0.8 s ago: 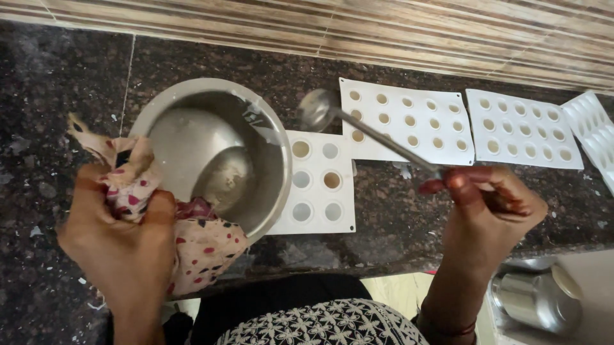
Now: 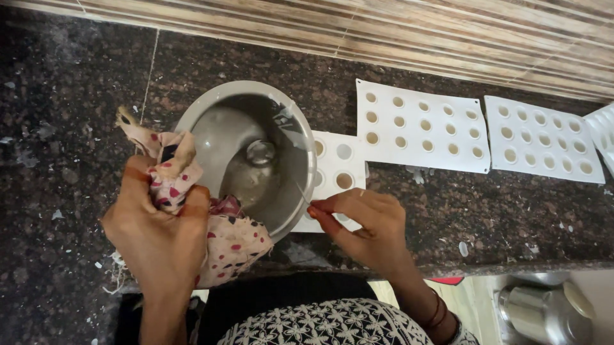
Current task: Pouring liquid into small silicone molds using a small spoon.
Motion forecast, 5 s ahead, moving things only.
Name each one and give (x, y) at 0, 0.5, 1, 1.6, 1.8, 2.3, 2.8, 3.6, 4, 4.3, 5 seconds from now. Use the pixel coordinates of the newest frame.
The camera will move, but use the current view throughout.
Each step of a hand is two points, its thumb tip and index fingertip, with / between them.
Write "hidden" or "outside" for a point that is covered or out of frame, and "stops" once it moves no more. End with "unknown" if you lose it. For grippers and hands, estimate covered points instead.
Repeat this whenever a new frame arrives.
small steel spoon: (285, 176) (280, 186) (306, 181) (347, 165) (358, 163) (403, 141) (389, 141) (374, 150) (370, 154) (368, 165) (368, 168)
left hand: (192, 182)/(172, 177) (196, 184)/(178, 172) (204, 184)/(181, 158) (205, 181)/(185, 167) (197, 181)/(177, 157) (190, 182)/(165, 165) (187, 182)/(165, 168) (183, 183)/(162, 173) (184, 184)/(163, 174) (186, 182)/(164, 169) (198, 184)/(174, 167)
right hand: (317, 211)/(318, 206) (310, 216)/(311, 210) (348, 184)/(350, 187) (409, 160)/(412, 162) (426, 157)/(429, 164) (474, 134)/(473, 139) (431, 140)/(432, 143) (400, 170)/(401, 165) (392, 190)/(393, 183) (382, 204)/(386, 198) (381, 220)/(384, 217)

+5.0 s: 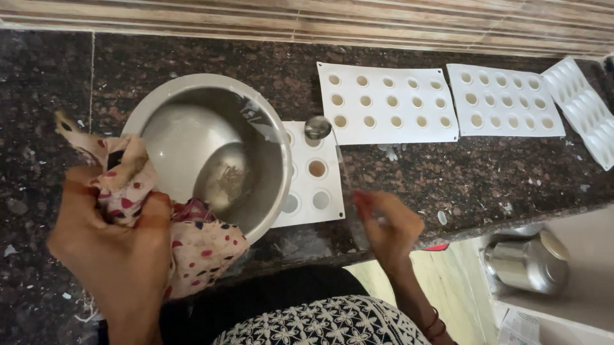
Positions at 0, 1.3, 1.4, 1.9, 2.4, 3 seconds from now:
small steel spoon: (337, 153) (250, 182) (249, 182) (263, 176) (310, 143) (353, 119)
left hand: (152, 195)/(121, 181) (160, 194)/(133, 183) (160, 195)/(135, 187) (161, 194)/(135, 185) (158, 193)/(132, 183) (144, 196)/(118, 186)
right hand: (356, 203)/(359, 200) (278, 219)/(281, 213) (277, 219)/(280, 213) (298, 184)/(298, 181) (383, 130)/(383, 137) (409, 105)/(411, 110)

